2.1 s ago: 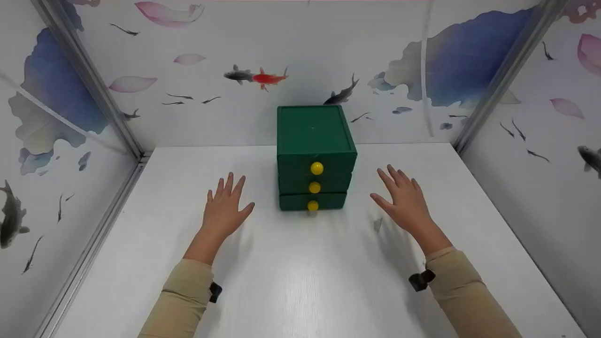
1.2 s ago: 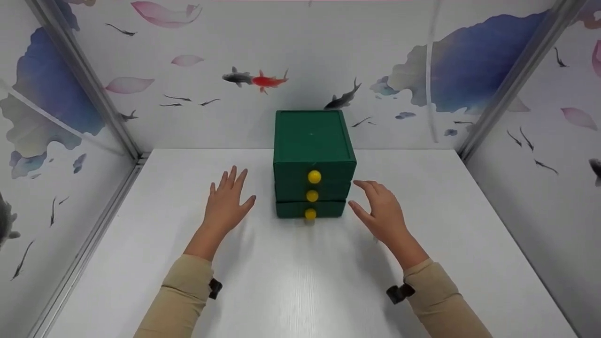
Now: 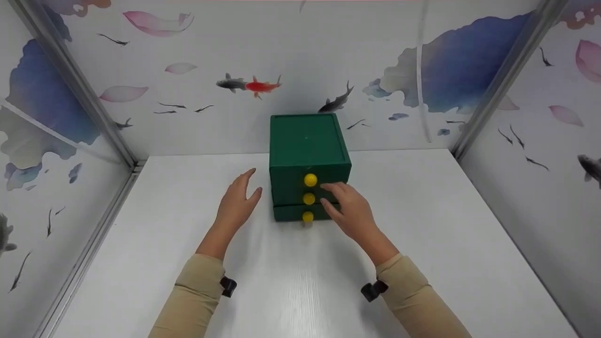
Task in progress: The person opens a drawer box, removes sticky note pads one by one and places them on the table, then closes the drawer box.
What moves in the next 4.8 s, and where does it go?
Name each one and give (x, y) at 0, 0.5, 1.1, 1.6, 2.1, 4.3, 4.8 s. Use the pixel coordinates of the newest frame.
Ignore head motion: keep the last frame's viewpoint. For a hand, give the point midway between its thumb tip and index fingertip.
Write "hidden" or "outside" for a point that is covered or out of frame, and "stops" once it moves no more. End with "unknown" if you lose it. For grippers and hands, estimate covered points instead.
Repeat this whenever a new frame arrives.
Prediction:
green drawer with yellow knob: (310, 177) (310, 177) (310, 177) (307, 176) (308, 176) (311, 190) (312, 192)
left hand: (262, 179) (263, 171) (275, 156) (279, 155) unknown
right hand: (325, 194) (320, 189) (311, 184) (309, 185) (310, 184) (313, 205) (314, 207)

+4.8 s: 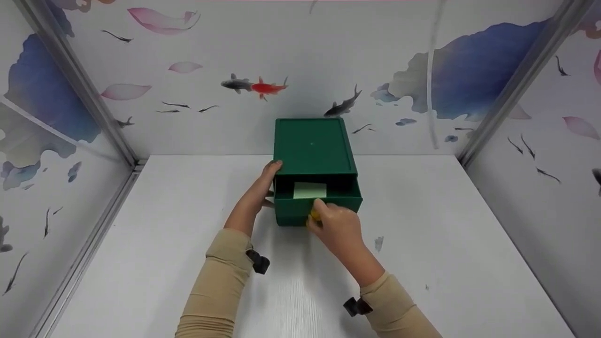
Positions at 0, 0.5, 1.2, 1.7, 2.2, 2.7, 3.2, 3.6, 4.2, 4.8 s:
green drawer with yellow knob: (317, 200) (319, 202) (328, 201) (329, 204) (329, 206) (330, 209) stops
right hand: (320, 215) (320, 219) (332, 219) (332, 224) (332, 229) (334, 237) (335, 241) (334, 242) (335, 243) (348, 222)

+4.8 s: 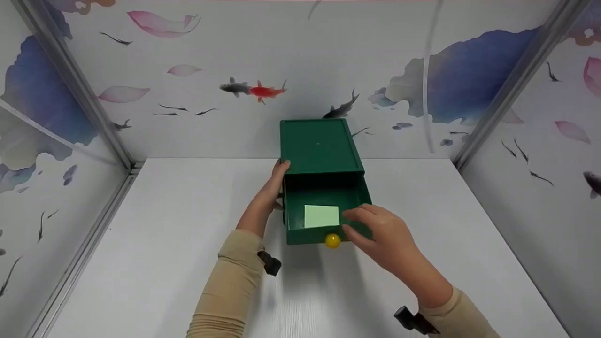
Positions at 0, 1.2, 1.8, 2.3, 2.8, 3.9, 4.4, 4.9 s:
light green sticky note pad: (321, 216) (321, 216) (321, 216) (316, 215) (309, 216) (313, 222) (342, 200) (381, 190)
right hand: (347, 225) (334, 208) (329, 208) (328, 207) (331, 214) (336, 222) (359, 190) (397, 178)

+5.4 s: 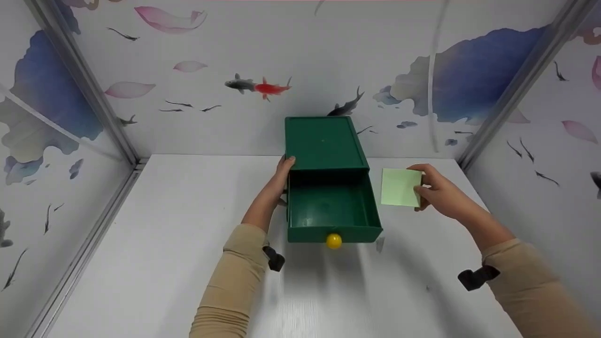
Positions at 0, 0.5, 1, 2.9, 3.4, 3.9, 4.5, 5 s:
light green sticky note pad: (401, 188) (401, 199) (390, 209) (387, 218) stops
right hand: (414, 179) (412, 191) (402, 200) (399, 212) (398, 215) (397, 216) (396, 207) (388, 206)

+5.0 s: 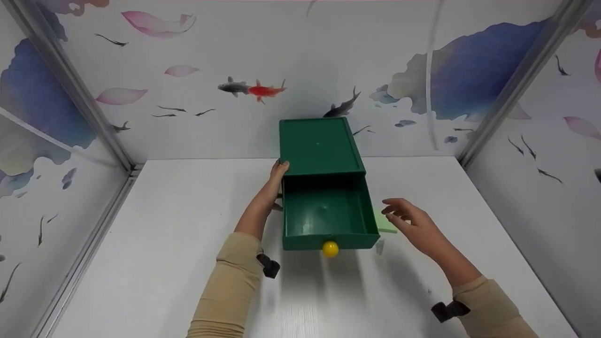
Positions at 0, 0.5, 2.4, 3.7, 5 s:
green drawer with yellow knob: (330, 218) (330, 218) (328, 212) (324, 198) (323, 188)
right hand: (387, 210) (385, 235) (381, 228) (373, 200) (367, 182)

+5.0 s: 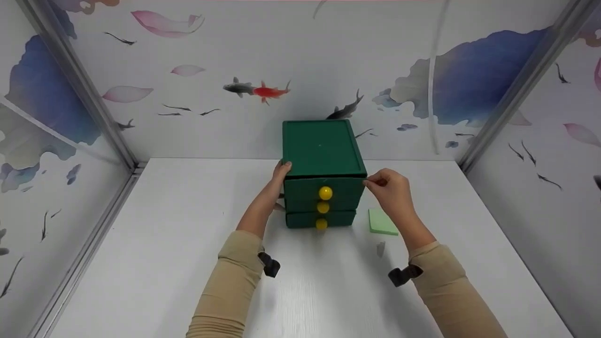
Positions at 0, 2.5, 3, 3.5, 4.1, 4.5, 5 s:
right hand: (370, 184) (335, 208) (327, 209) stops

